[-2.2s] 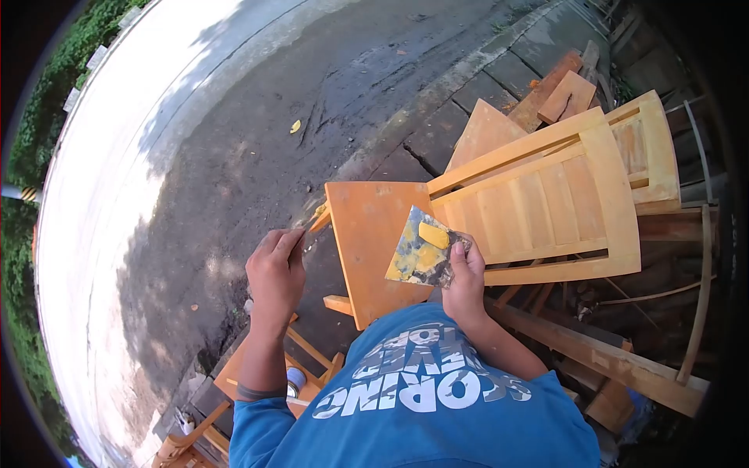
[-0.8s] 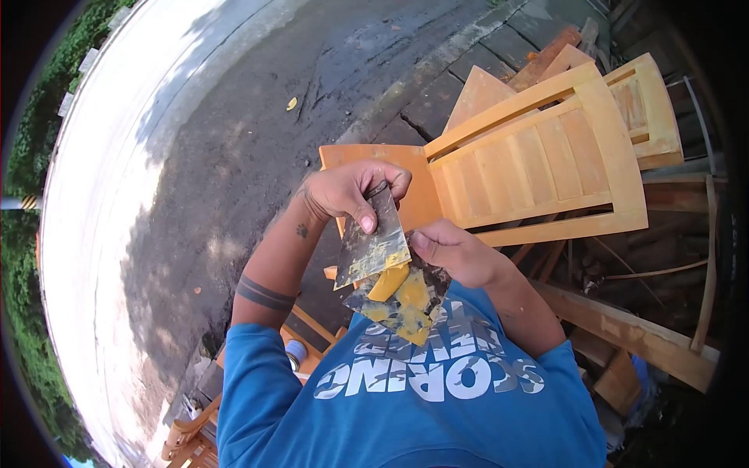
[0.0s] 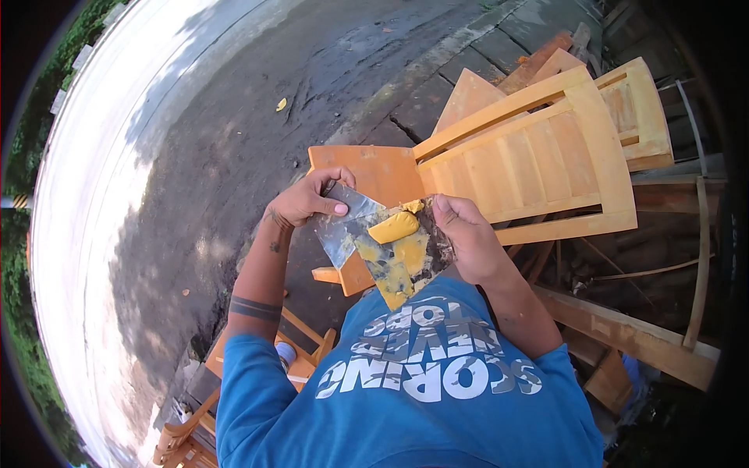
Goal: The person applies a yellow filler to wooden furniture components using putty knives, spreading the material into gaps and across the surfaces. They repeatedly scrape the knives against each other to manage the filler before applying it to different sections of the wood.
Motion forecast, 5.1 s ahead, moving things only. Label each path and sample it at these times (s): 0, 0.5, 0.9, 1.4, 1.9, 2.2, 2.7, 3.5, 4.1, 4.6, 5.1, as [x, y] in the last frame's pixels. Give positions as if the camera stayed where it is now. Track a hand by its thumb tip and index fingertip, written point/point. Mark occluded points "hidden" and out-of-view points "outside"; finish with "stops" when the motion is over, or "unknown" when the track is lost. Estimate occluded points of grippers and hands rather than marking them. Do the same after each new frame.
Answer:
metal putty blade with lump of yellow filler: [401, 249] [400, 199] [430, 191] [393, 194] [380, 269] [353, 298] [296, 280] [250, 302] [218, 280] [264, 280] [330, 260]
flat metal spreading blade: [345, 225] [390, 269] [427, 256] [415, 258] [418, 309] [394, 326] [337, 305] [294, 312] [258, 292] [307, 294] [391, 318]
wooden chair with panelled back and orange seat: [462, 185] [462, 185] [462, 185] [454, 187] [464, 191] [464, 193] [462, 192] [410, 206] [416, 203] [469, 220] [481, 215]
left hand: [349, 217]/[350, 196] [386, 247]/[386, 245] [413, 224]/[411, 229] [399, 227]/[393, 243] [393, 295]/[396, 303] [368, 317]/[372, 322] [309, 302]/[316, 302] [268, 315]/[274, 312] [241, 294]/[249, 296] [279, 293]/[286, 294] [353, 305]/[356, 313]
right hand: [435, 200]/[407, 217] [436, 206]/[416, 196] [472, 206]/[462, 190] [624, 243]/[619, 233] [619, 219]/[602, 202] [615, 216]/[598, 212] [608, 220]/[592, 219] [532, 264]/[474, 266] [556, 271]/[490, 270] [543, 277]/[484, 287] [573, 222]/[553, 236]

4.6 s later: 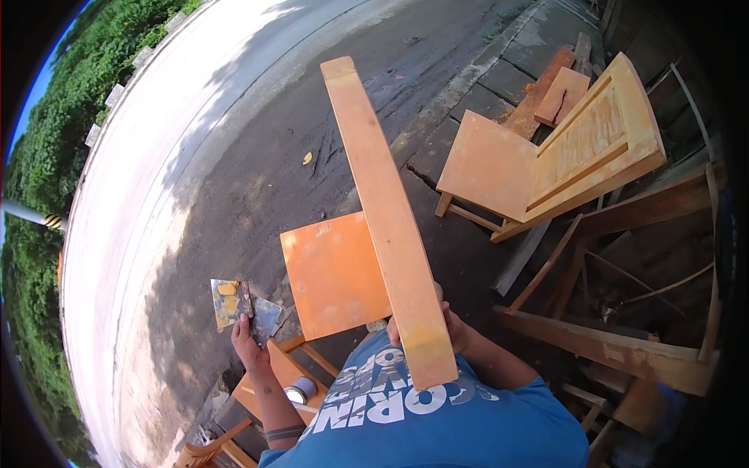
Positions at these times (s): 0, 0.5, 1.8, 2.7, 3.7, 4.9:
metal putty blade with lump of yellow filler: [232, 302] [237, 277] [286, 185] [360, 220] [458, 174] [376, 121]
flat metal spreading blade: [266, 318] [284, 328] [298, 301] [237, 168] [352, 72] [326, 130]
wooden chair with panelled back and orange seat: [380, 252] [366, 233] stops
left hand: [242, 314]/[249, 315] [250, 312]/[258, 320] [283, 287]/[261, 243] [260, 253]/[303, 224] [311, 104]/[344, 75] [311, 192]/[333, 107]
right hand: [449, 303]/[389, 315] [475, 236]/[456, 256] [348, 156]/[344, 162] [376, 151]/[369, 174] [497, 136]/[483, 149] [428, 91]/[396, 88]

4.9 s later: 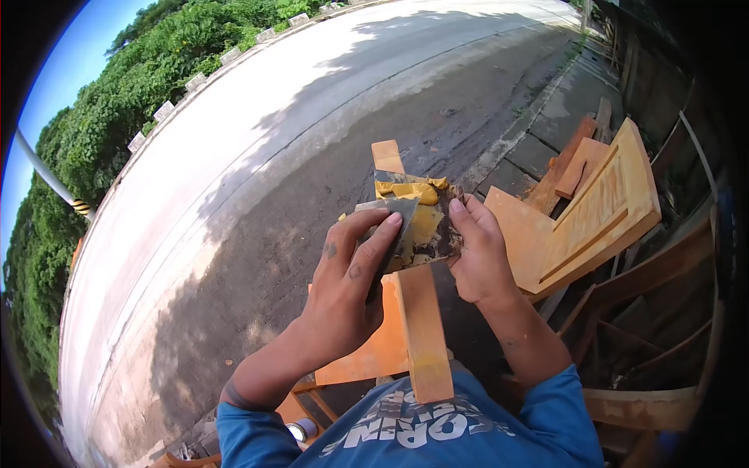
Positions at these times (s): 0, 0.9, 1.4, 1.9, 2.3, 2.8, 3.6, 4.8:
metal putty blade with lump of yellow filler: [418, 216] [431, 261] [423, 262] [465, 225] [484, 265] [492, 281] [503, 292] [515, 318]
flat metal spreading blade: [390, 226] [372, 190] [349, 212] [345, 177] [374, 182] [389, 172] [394, 155] [354, 179]
left hand: [372, 263]/[398, 216] [381, 245]/[411, 243] [351, 258]/[390, 257] [329, 200]/[352, 163] [365, 214]/[376, 183] [350, 181]/[391, 176] [352, 162]/[395, 153] [338, 207]/[363, 181]
right hand: [455, 198]/[434, 193] [457, 228]/[441, 225] [449, 228]/[437, 227] [498, 207]/[484, 200] [510, 253]/[499, 244] [514, 269]/[503, 259] [523, 279]/[512, 273] [535, 312]/[526, 305]

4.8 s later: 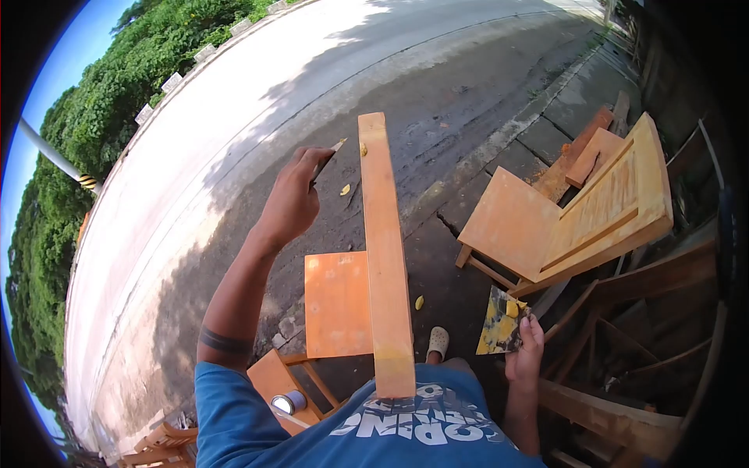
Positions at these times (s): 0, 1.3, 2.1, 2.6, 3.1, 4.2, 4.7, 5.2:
flat metal spreading blade: [328, 159] [400, 157] [345, 191] [373, 191] [342, 335] [375, 345] [367, 228] [362, 151]
left hand: [310, 190]/[338, 161] [354, 157]/[397, 162] [350, 216]/[350, 195] [324, 197]/[363, 183] [311, 347]/[353, 316] [348, 354]/[377, 336] [391, 285]/[414, 257] [323, 158]/[366, 151]
right hand: [525, 317]/[517, 307] [520, 325]/[513, 315] [523, 317]/[514, 310] [519, 314]/[508, 308] [517, 315]/[507, 306] [509, 313]/[496, 302] [513, 315]/[502, 306] [518, 318]/[508, 309]

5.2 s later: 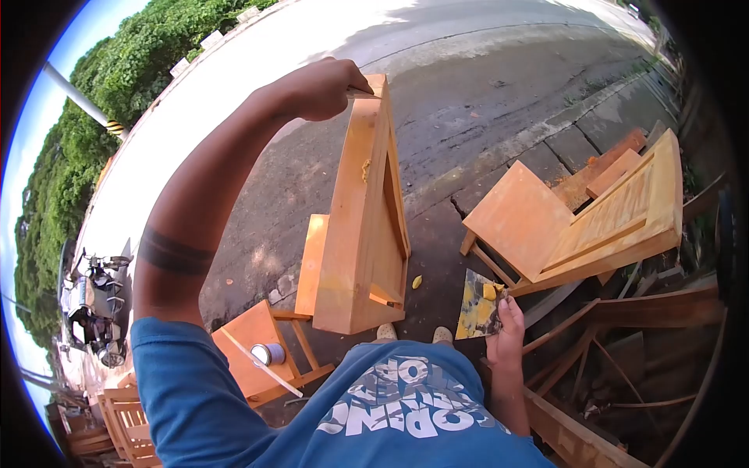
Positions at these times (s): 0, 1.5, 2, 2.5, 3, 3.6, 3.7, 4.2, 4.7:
metal putty blade with lump of yellow filler: [482, 305] [480, 303] [480, 302] [478, 311] [476, 287] [503, 337] [500, 348] [454, 369] [333, 434]
flat metal spreading blade: [363, 95] [363, 256] [292, 201] [280, 275] [326, 353] [364, 462] outside outside outside
left hand: [324, 95]/[367, 96] [305, 268]/[351, 250] [276, 226]/[302, 185] [261, 287]/[282, 258] [325, 370]/[316, 378] [343, 440]/outside [335, 447]/outside outside outside
right hand: [504, 299]/[495, 288] [501, 294]/[490, 284] [501, 294]/[491, 281] [500, 303]/[490, 293] [514, 282]/[492, 253] [551, 330]/[528, 299] [547, 340]/[524, 311] [497, 370]/[471, 337] [369, 464]/[348, 427]

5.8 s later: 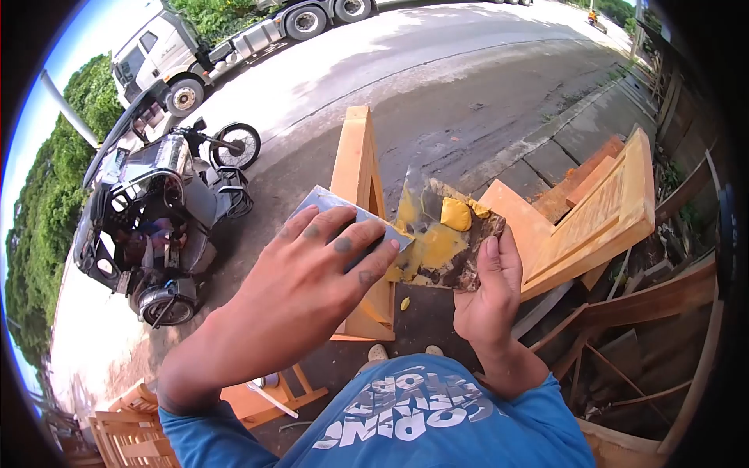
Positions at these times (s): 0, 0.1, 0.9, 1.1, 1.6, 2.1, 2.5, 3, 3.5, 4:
metal putty blade with lump of yellow filler: [445, 234] [343, 285] [351, 330] [356, 318] [368, 312] [364, 308] [370, 304] [398, 302] [413, 260] [414, 275]
flat metal spreading blade: [351, 218] [263, 330] [217, 314] [206, 292] [210, 290] [234, 256] [209, 272] [258, 218] [265, 276] [295, 150]
left hand: [328, 279]/[388, 250] [215, 336]/[253, 322] [185, 323]/[216, 315] [173, 293]/[204, 287] [200, 316]/[224, 302] [207, 269]/[234, 254] [192, 288]/[212, 270] [250, 228]/[262, 207] [259, 273]/[272, 256] [286, 155]/[303, 141]
right hand: [492, 235]/[469, 215] [392, 291]/[373, 265] [375, 333]/[371, 310] [379, 324]/[377, 303] [389, 314]/[387, 298] [384, 307]/[379, 293] [390, 303]/[386, 289] [411, 303]/[410, 287] [424, 261]/[424, 248] [427, 277]/[427, 261]

